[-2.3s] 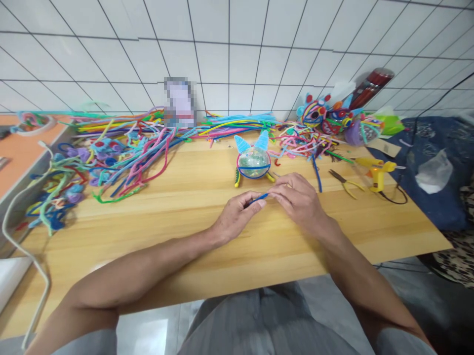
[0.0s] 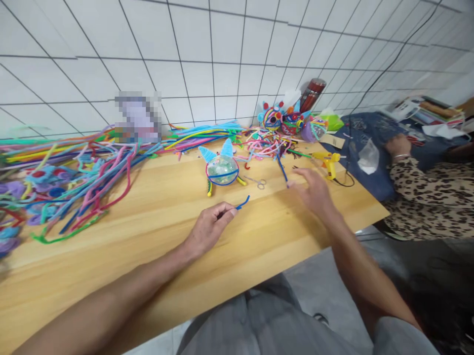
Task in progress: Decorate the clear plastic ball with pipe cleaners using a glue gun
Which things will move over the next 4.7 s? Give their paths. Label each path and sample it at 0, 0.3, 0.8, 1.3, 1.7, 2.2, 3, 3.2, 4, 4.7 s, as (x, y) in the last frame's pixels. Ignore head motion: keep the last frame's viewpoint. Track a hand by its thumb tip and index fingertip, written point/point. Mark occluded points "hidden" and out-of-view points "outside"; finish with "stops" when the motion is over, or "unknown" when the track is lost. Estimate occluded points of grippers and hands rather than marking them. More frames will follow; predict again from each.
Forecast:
dark blue pipe cleaner: (240, 206) (236, 201) (248, 187) (248, 158) (244, 163) (245, 166) (251, 168) (252, 169) (254, 166) (257, 185)
yellow-handled pliers: (303, 176) (303, 176) (311, 174) (262, 175) (254, 171) (254, 171) (256, 175) (258, 175) (299, 178) (304, 182)
left hand: (237, 210)/(236, 218) (236, 206)/(234, 213) (245, 193)/(241, 204) (245, 164)/(245, 177) (245, 166)/(247, 178) (246, 168)/(248, 179) (247, 171)/(251, 184) (248, 172)/(250, 182) (251, 172)/(254, 182) (258, 187)/(254, 197)
right hand: (289, 183)/(291, 174) (302, 181)/(310, 180) (327, 171)/(303, 183) (268, 181)/(256, 179) (260, 173)/(250, 175) (260, 175)/(249, 177) (260, 178)/(251, 182) (261, 179)/(254, 185) (300, 182)/(297, 180) (257, 183)/(259, 185)

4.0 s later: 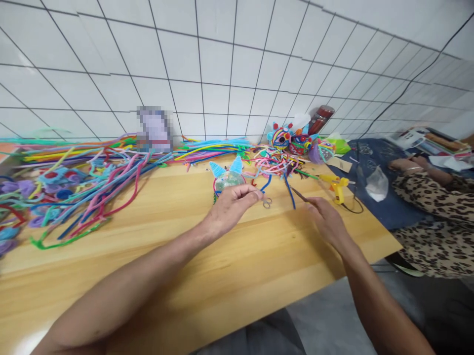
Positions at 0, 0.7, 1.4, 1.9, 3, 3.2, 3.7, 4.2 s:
dark blue pipe cleaner: (264, 187) (264, 207) (271, 217) (259, 224) (266, 203) (263, 198) (274, 197) (275, 213)
left hand: (260, 194)/(262, 204) (266, 209)/(261, 219) (270, 219)/(269, 229) (272, 210)/(268, 214) (251, 178)/(251, 183) (249, 176)/(250, 183) (253, 182)/(252, 181) (271, 216)/(272, 223)
right hand: (307, 205)/(303, 203) (265, 205)/(267, 207) (294, 180)/(305, 191) (295, 202)/(296, 200) (303, 198)/(292, 200) (272, 219)/(270, 221) (298, 201)/(300, 210) (279, 214)/(279, 216)

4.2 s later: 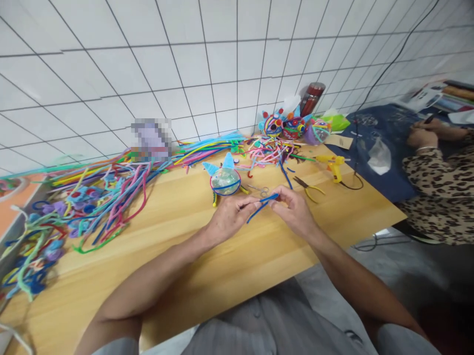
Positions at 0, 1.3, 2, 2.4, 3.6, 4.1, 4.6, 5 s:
dark blue pipe cleaner: (265, 201) (261, 196) (265, 200) (265, 202) (252, 211) stops
yellow-handled pliers: (307, 187) (312, 192) (277, 219) (277, 216) (274, 218) stops
left hand: (260, 204)/(264, 210) (262, 197)/(259, 209) (261, 201)/(259, 209) (265, 205)/(262, 210) (270, 212)/(265, 219) (268, 212)/(265, 220) (270, 213)/(268, 221) (270, 215)/(268, 221)
right hand: (269, 202)/(270, 203) (323, 191)/(302, 200) (287, 219)/(268, 225) (285, 218)/(270, 224) (280, 222)/(269, 223) (279, 221)/(270, 226) (280, 223)/(270, 229) (280, 224)/(270, 230)

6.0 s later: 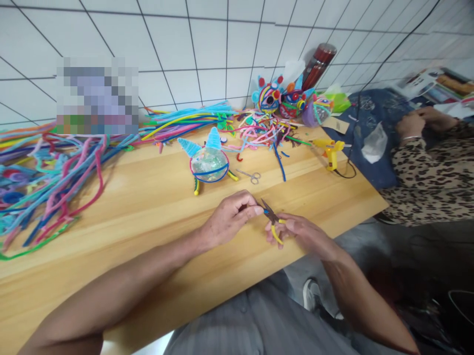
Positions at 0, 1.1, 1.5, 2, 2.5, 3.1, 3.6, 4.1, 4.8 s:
dark blue pipe cleaner: (266, 211) (264, 214) (271, 208) (277, 238) (241, 219) (194, 203) (192, 203) (189, 196) (188, 189)
short dark blue pipe cleaner piece: hidden (243, 219) (262, 205) (249, 232) (136, 178) stops
yellow-handled pliers: (273, 219) (306, 180) stops
left hand: (262, 208)/(252, 217) (262, 197)/(254, 204) (271, 219)/(261, 218) (249, 256)/(243, 262) (146, 170)/(142, 166) (193, 201)/(194, 206) (182, 192)/(184, 197) (169, 181)/(168, 188) (165, 184)/(166, 190)
right hand: (282, 222)/(268, 229) (260, 208)/(259, 199) (278, 207)/(272, 210) (270, 243)/(270, 243) (226, 216)/(235, 214) (196, 210)/(203, 212) (204, 213)/(206, 223) (207, 209)/(210, 218) (202, 197)/(206, 190)

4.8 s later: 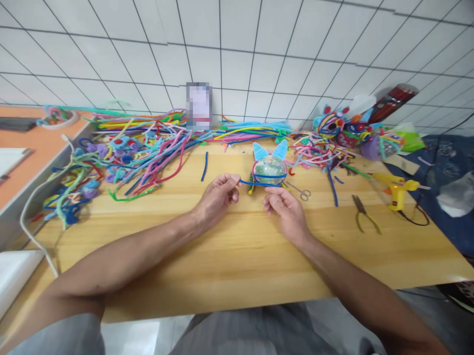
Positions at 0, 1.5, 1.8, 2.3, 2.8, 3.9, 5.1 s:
dark blue pipe cleaner: (259, 184) (269, 201) (265, 209) (263, 211) (264, 212) (264, 219) (285, 211)
left hand: (245, 175)/(238, 181) (255, 192)/(256, 195) (257, 196)/(258, 197) (257, 195)/(258, 198) (258, 202)/(255, 195) (256, 217)/(257, 226) (263, 209)/(260, 210)
right hand: (269, 195)/(265, 191) (283, 193)/(277, 196) (276, 196)/(274, 194) (268, 197)/(272, 195) (270, 201)/(272, 203) (269, 214)/(268, 221) (282, 190)/(283, 193)

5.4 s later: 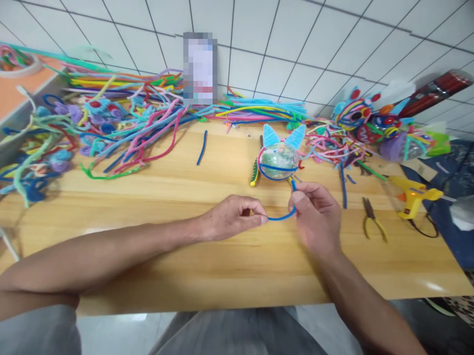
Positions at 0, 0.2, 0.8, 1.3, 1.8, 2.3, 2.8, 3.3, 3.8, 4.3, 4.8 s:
dark blue pipe cleaner: (287, 215) (289, 200) (292, 189) (300, 192) (289, 203) (283, 199) (272, 206) (268, 209) (265, 220) (259, 220) (269, 228)
left hand: (270, 222)/(263, 226) (268, 213)/(263, 218) (268, 212)/(261, 212) (269, 217)/(263, 209) (264, 212)/(256, 213) (261, 193)/(253, 195) (264, 196)/(261, 194) (264, 196)/(263, 195) (268, 205)/(262, 204) (268, 207)/(259, 209) (269, 215)/(257, 213)
right hand: (291, 192)/(292, 190) (272, 209)/(273, 197) (272, 205)/(270, 209) (275, 204)/(275, 209) (289, 192)/(287, 200) (291, 188)/(287, 187) (281, 192)/(277, 187) (274, 198)/(271, 197) (269, 204)/(266, 210) (265, 208)/(262, 213) (392, 210)/(387, 214)

